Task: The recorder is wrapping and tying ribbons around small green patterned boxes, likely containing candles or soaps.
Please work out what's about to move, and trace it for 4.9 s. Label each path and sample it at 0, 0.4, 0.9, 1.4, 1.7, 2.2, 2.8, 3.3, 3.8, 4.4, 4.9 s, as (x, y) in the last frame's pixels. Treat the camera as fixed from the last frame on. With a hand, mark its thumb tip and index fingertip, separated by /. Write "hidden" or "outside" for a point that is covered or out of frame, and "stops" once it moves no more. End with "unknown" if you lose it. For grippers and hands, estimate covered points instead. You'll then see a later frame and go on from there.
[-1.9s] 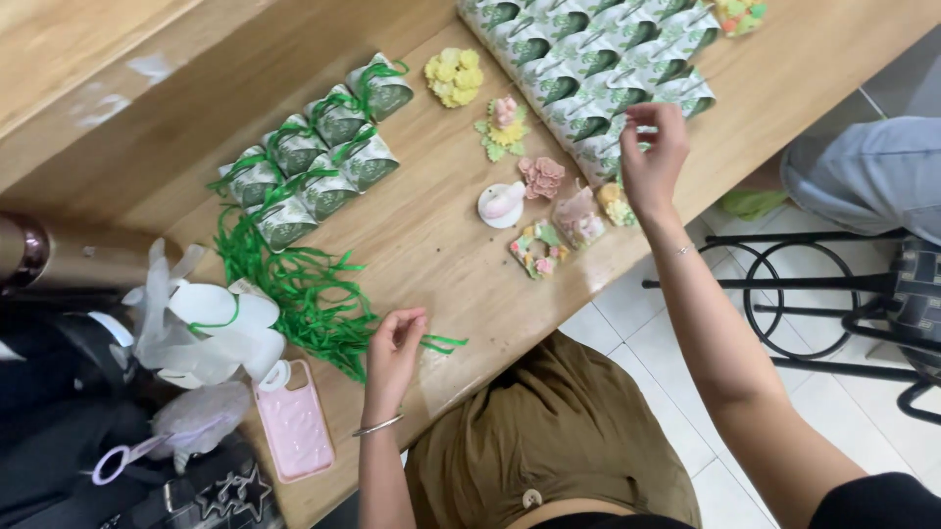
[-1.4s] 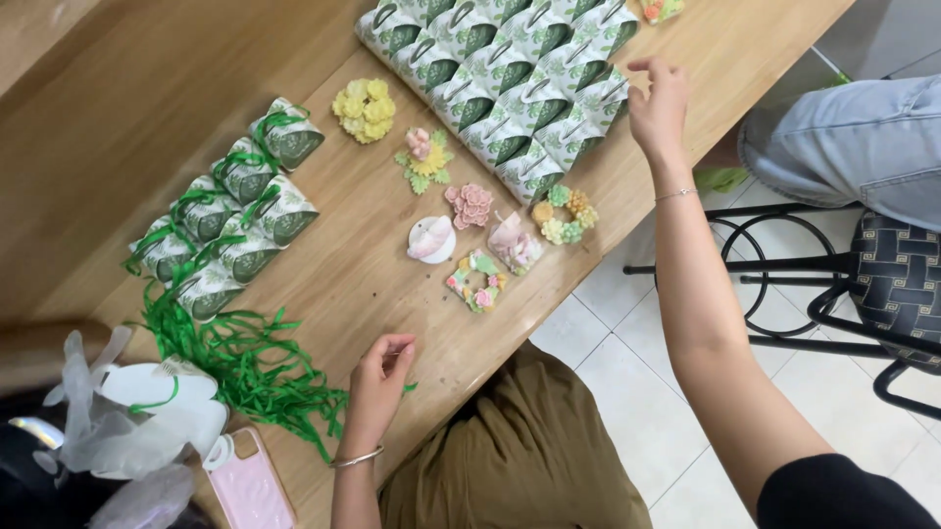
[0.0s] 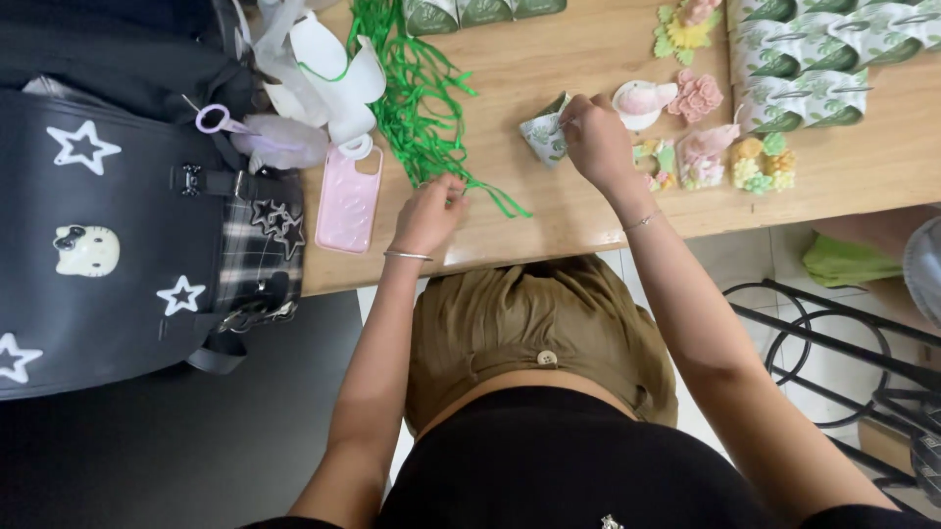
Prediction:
green patterned gift box: (547, 134) (542, 132) (542, 132) (542, 132) (542, 132) (542, 132) (559, 128) (555, 153) (554, 159) (549, 154) (541, 158)
green ribbon strip: hidden (451, 129) (456, 152) (518, 208) (549, 204) (528, 213) (597, 177) (565, 195) (563, 202) (533, 144) (559, 149)
left hand: (467, 200)/(461, 189) (470, 136)/(451, 129) (456, 127)/(452, 129) (507, 251)/(505, 244) (488, 269)/(480, 261) (538, 193)/(539, 182) (552, 136)/(551, 111) (556, 158)/(544, 154) (549, 156)/(552, 142) (490, 117)/(492, 127) (519, 94)/(533, 101)
right hand: (569, 128)/(567, 118) (572, 145)/(577, 109) (561, 173)/(558, 160) (524, 168)/(508, 173) (616, 140)/(597, 141) (543, 199)/(532, 179) (592, 150)/(593, 155) (585, 149)/(591, 144) (562, 162)/(577, 143) (584, 173)/(588, 159) (647, 143)/(626, 135)

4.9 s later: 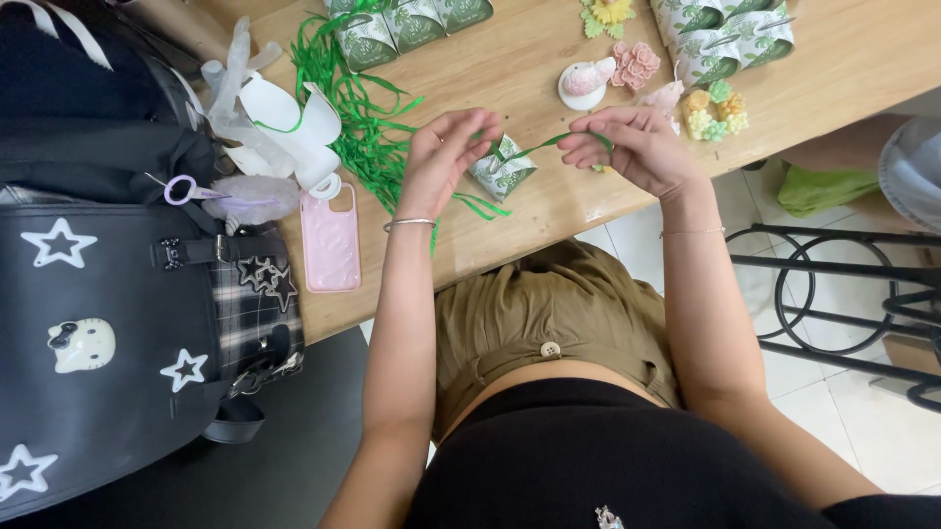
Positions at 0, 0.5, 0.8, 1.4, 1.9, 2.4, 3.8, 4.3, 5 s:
green ribbon strip: (518, 154) (524, 152) (529, 140) (517, 146) (513, 152) (513, 147) (502, 157) (494, 157) (504, 161)
left hand: (467, 114)/(482, 116) (496, 131)/(499, 119) (513, 135)/(509, 131) (514, 145)/(505, 138) (515, 141)/(501, 135) (509, 135)/(490, 131) (400, 142)/(381, 141) (491, 168)/(497, 143) (483, 165)/(482, 161)
right hand: (598, 128)/(576, 126) (561, 119)/(544, 123) (543, 128)/(538, 138) (528, 155)/(520, 120) (525, 153)/(521, 156) (528, 144)/(533, 149) (597, 162)/(607, 158) (506, 171)/(511, 157) (532, 161)/(528, 157)

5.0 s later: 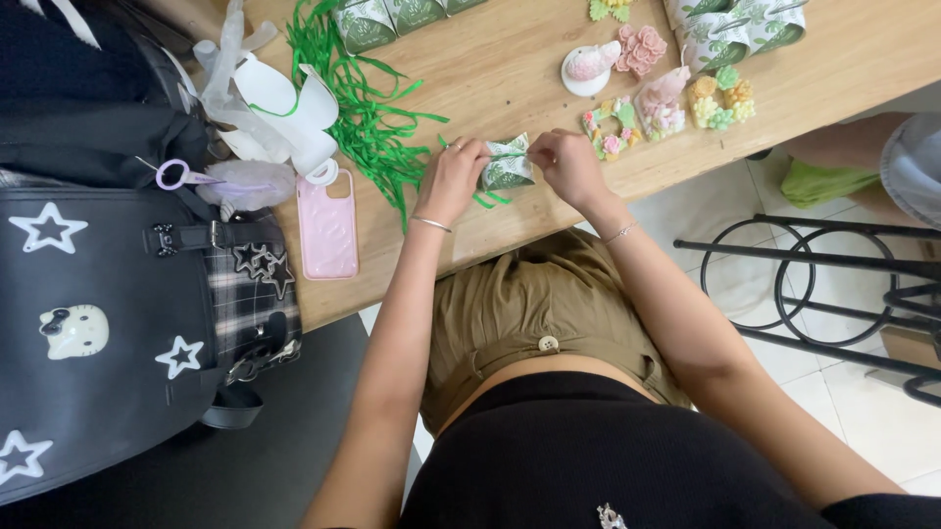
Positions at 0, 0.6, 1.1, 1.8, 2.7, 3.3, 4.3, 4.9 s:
green patterned gift box: (506, 163) (503, 172) (503, 172) (503, 172) (503, 172) (503, 172) (488, 166) (485, 162)
left hand: (485, 160)/(484, 155) (492, 140)/(500, 141) (489, 142)/(487, 137) (494, 145)/(484, 138) (499, 148)/(490, 144) (498, 157)/(495, 153) (469, 139)/(457, 136) (458, 140)/(439, 149)
right hand: (535, 156)/(531, 152) (527, 136)/(519, 141) (518, 129)/(512, 133) (511, 138)/(505, 129) (506, 158)/(514, 142) (526, 130)/(538, 125) (528, 148)/(527, 155) (531, 149)/(531, 155)

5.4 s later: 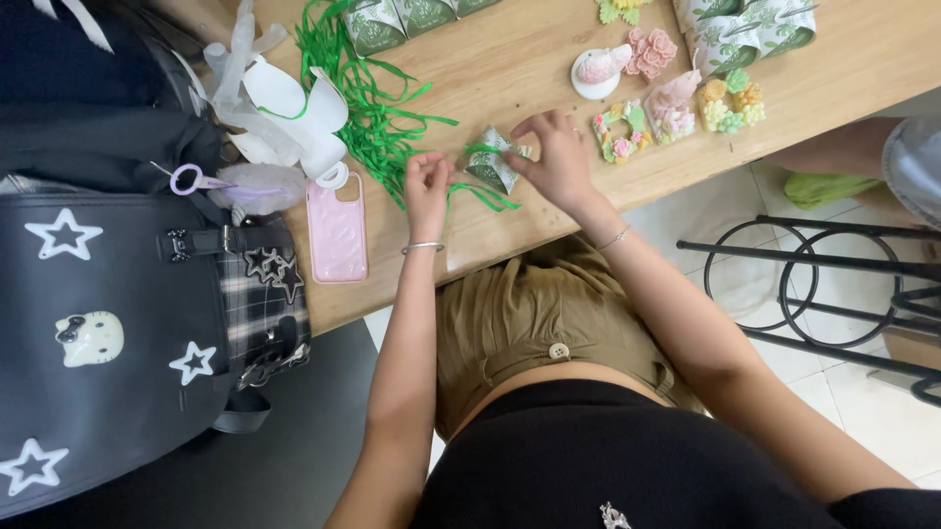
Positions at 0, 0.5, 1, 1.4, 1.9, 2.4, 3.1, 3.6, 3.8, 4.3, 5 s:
green patterned gift box: (496, 160) (512, 119) outside outside outside stops
green patterned gift box: (785, 28) (785, 28) (785, 28) (785, 28) (785, 28) (785, 28) (808, 38) (718, 22) (575, 58) (486, 105) (499, 99)
green ribbon strip: (488, 148) (508, 112) outside outside outside stops
green ribbon strip: (487, 195) (487, 195) (487, 195) (487, 195) (487, 195) (487, 195) (487, 195) (487, 195) (487, 195) (453, 180) (493, 155)
left hand: (443, 162)/(438, 158) (472, 197)/(470, 196) (473, 198)/(470, 195) (472, 193)/(470, 192) (482, 193)/(479, 183) (533, 191)/(533, 188) (630, 162)/(627, 157) (571, 155)/(569, 150) (496, 179)/(495, 174) (438, 193)/(428, 170) (483, 156)/(471, 159)
right hand: (506, 156)/(517, 135) (528, 115)/(530, 104) outside outside outside (821, 40)/(829, 8) (808, 50)/(804, 44) (728, 25)/(731, 18) (593, 46)/(595, 41) (509, 103)/(500, 77) (507, 166)/(499, 162)

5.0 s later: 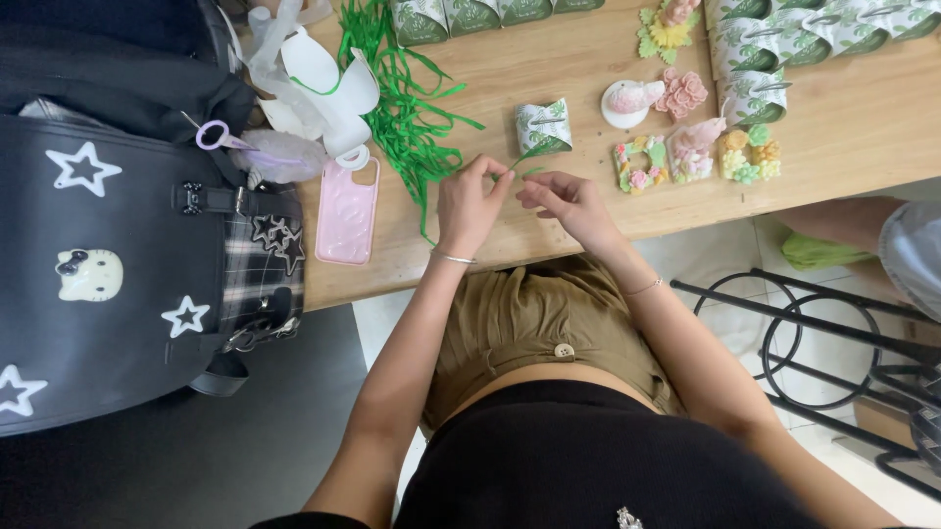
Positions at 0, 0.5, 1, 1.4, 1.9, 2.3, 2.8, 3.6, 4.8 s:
green patterned gift box: (543, 128) (543, 128) (543, 128) (558, 122) (540, 171) (531, 181) (530, 181) (531, 183) (536, 188)
green ribbon strip: (522, 175) (526, 200) (585, 177) (569, 207) (553, 182) (549, 206) (548, 196) (531, 170) (546, 157)
left hand: (512, 175)/(500, 175) (533, 184)/(522, 181) (519, 209)/(514, 202) (554, 138)/(556, 118) (535, 168)/(536, 161) (525, 178)/(521, 169) (524, 181)/(520, 163) (460, 129)/(455, 132) (546, 147)/(543, 137)
right hand: (533, 189)/(525, 183) (552, 156)/(541, 148) (694, 122)/(685, 117) (575, 158)/(574, 161) (548, 159)/(545, 164) (539, 173)/(538, 173) (536, 172)/(533, 175) (603, 174)/(594, 170) (573, 137)/(566, 133)

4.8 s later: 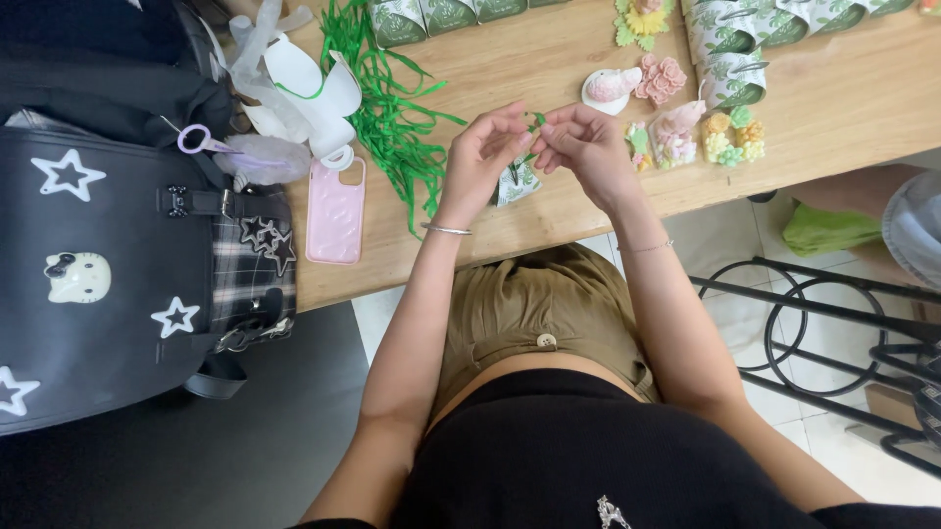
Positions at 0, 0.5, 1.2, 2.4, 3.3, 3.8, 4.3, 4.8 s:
green ribbon strip: (525, 147) (521, 144) (509, 143) (520, 155) (520, 162) (516, 170) (523, 164) (512, 151)
left hand: (524, 138)/(521, 129) (519, 136)/(509, 125) (500, 130)/(473, 113) (429, 158)/(423, 152) (513, 166)/(518, 149) (496, 171)/(487, 175) (510, 157)/(515, 150) (509, 160)/(499, 147)
right hand: (550, 127)/(544, 123) (525, 158)/(527, 129) (541, 128)/(543, 123) (615, 144)/(628, 153) (526, 178)/(528, 164) (539, 173)/(553, 178) (532, 144)/(527, 153) (527, 154)/(521, 146)

